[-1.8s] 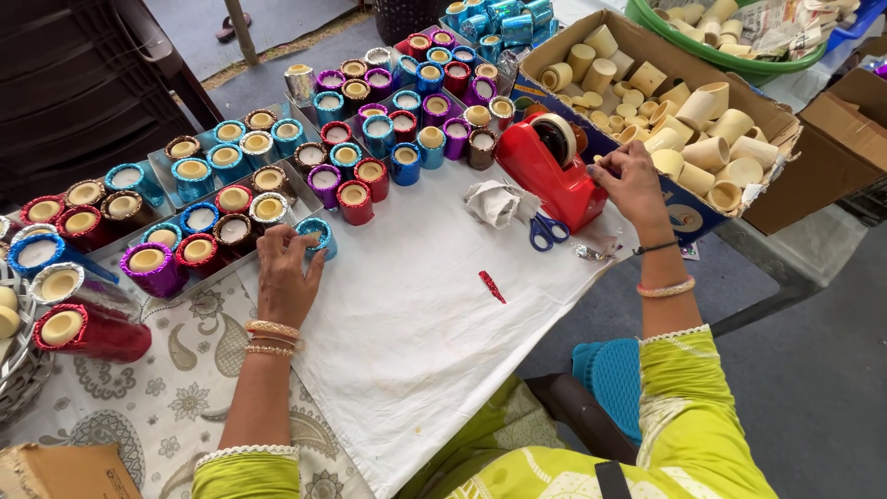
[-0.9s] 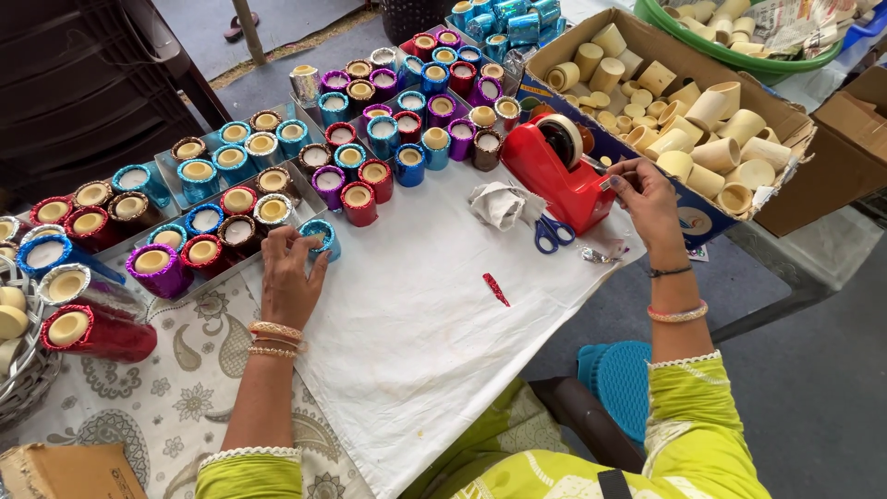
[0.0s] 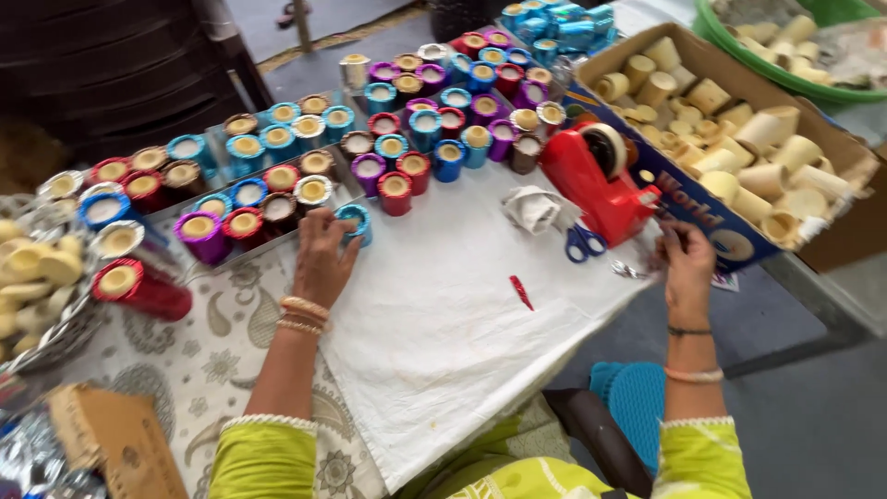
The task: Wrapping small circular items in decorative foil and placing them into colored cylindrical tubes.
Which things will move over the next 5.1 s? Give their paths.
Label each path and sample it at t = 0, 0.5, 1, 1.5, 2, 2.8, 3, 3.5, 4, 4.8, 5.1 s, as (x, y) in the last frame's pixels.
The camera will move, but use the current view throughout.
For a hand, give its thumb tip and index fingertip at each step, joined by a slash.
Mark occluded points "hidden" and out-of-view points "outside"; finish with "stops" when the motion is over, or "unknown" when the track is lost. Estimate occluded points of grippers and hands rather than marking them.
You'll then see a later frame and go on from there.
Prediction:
strip of clear tape: (654, 213) (648, 208) (650, 203) (507, 207) (351, 212) hidden hidden hidden (357, 205) (356, 210) (353, 212)
left hand: (362, 242)/(352, 227) (362, 244)/(352, 232) (363, 243)/(351, 232) (361, 238)/(352, 226) (363, 241)/(351, 227) (370, 240)/(348, 220) (367, 240)/(349, 221) (368, 239)/(352, 222) (369, 240)/(353, 223) (365, 244)/(346, 217) (346, 238)/(338, 214)
right hand: (668, 230)/(666, 226) (657, 202)/(649, 210) (658, 208)/(655, 210) (584, 222)/(582, 223) (358, 224)/(362, 216) (367, 232)/(366, 223) (366, 222)/(357, 209) (367, 197)/(365, 192) (362, 212)/(365, 199) (370, 212)/(363, 211) (374, 235)/(362, 222)

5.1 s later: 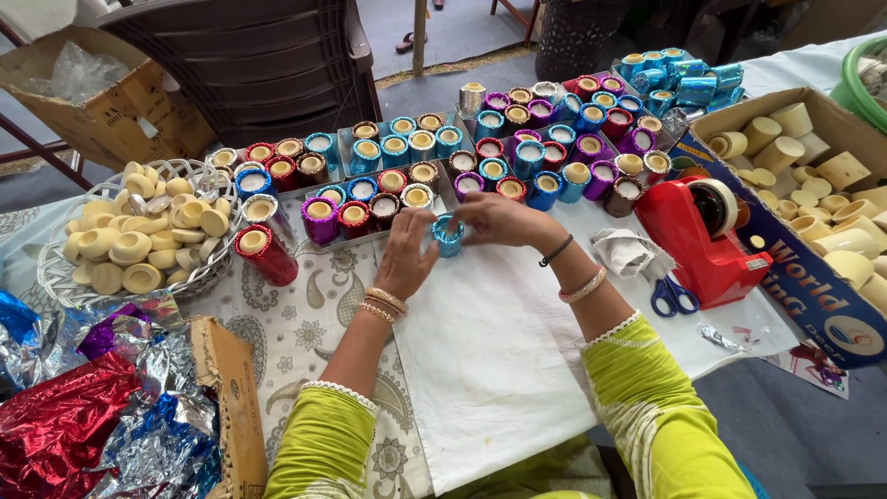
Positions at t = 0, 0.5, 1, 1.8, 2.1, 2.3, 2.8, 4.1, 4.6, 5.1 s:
strip of clear tape: (446, 220) (440, 222) (444, 220) (450, 221) (445, 220) (443, 220) (420, 224) (435, 221) (440, 222) (445, 226)
left hand: (435, 243)/(433, 220) (437, 231)/(434, 219) (436, 231)/(435, 221) (438, 246)/(440, 233) (440, 254)/(440, 237) (436, 252)/(439, 234) (413, 234)/(415, 215) (425, 230)/(426, 224) (439, 224)/(434, 223) (442, 231)/(436, 225)
right hand: (460, 245)/(452, 231) (451, 226)/(449, 219) (454, 226)/(454, 216) (472, 230)/(461, 226) (470, 247)/(453, 232) (471, 239)/(452, 225) (450, 260)/(429, 223) (444, 221)/(443, 216) (447, 224)/(452, 224) (451, 227)/(457, 223)

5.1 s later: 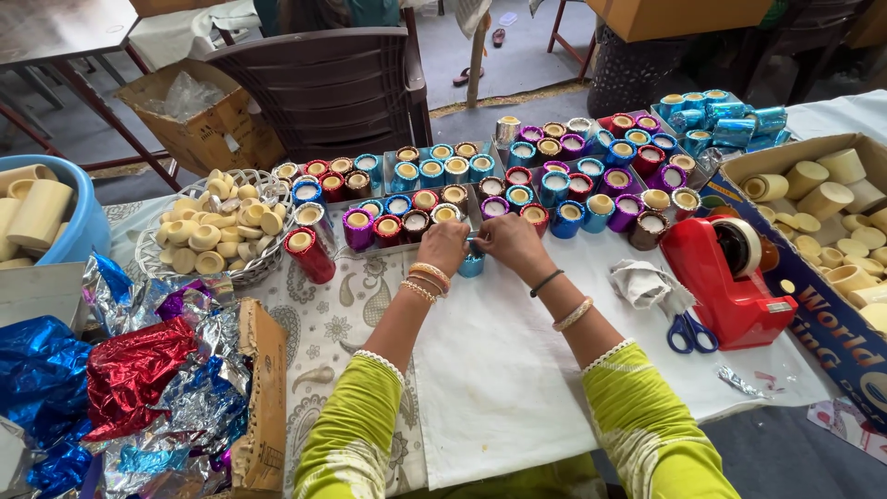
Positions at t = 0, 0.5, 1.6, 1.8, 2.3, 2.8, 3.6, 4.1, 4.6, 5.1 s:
small silvery round disc: hidden hidden hidden hidden hidden hidden hidden (245, 151) (468, 248) (474, 251)
left hand: (468, 245)/(463, 239) (458, 231)/(454, 227) (465, 264)/(458, 243) (452, 237)/(444, 220) (308, 148)/(305, 152) (324, 167)/(321, 168) (225, 201)/(219, 184) (243, 152)/(238, 142) (463, 247)/(461, 243) (463, 262)/(466, 254)
right hand: (475, 241)/(482, 238) (476, 227)/(484, 224) (480, 265)/(472, 255) (479, 267)/(470, 250) (470, 232)/(476, 235) (469, 219)/(479, 237) (487, 212)/(494, 232) (497, 201)/(497, 227) (503, 194)/(498, 221) (504, 197)/(499, 225)

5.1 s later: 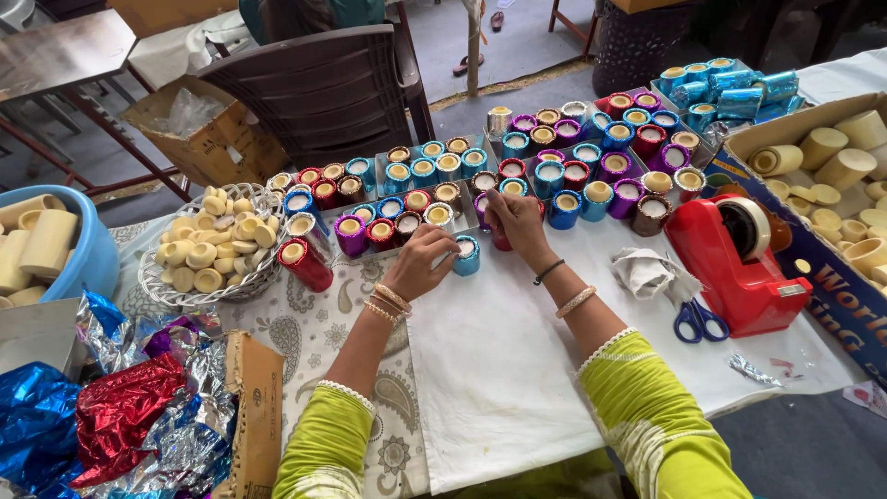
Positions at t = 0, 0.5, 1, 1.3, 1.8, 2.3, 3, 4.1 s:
blue foil-wrapped tube: (466, 256) (464, 254) (464, 252) (464, 252) (467, 252) (469, 247) (620, 211) (582, 204)
small silvery round disc: (464, 248) (463, 246) (463, 244) (463, 245) (467, 246) (470, 243) (621, 205) hidden
left hand: (455, 260)/(456, 252) (459, 270)/(461, 254) (457, 268)/(456, 251) (458, 271)/(454, 246) (451, 256)/(446, 231) (439, 241)/(438, 238) (438, 238)/(436, 239) (432, 241)/(430, 238)
right hand: (490, 191)/(489, 220) (466, 220)/(471, 243) (462, 225)/(470, 243) (470, 211)/(472, 234) (467, 231)/(469, 216) (465, 266)/(455, 226) (603, 225)/(613, 180) (564, 224)/(575, 191)

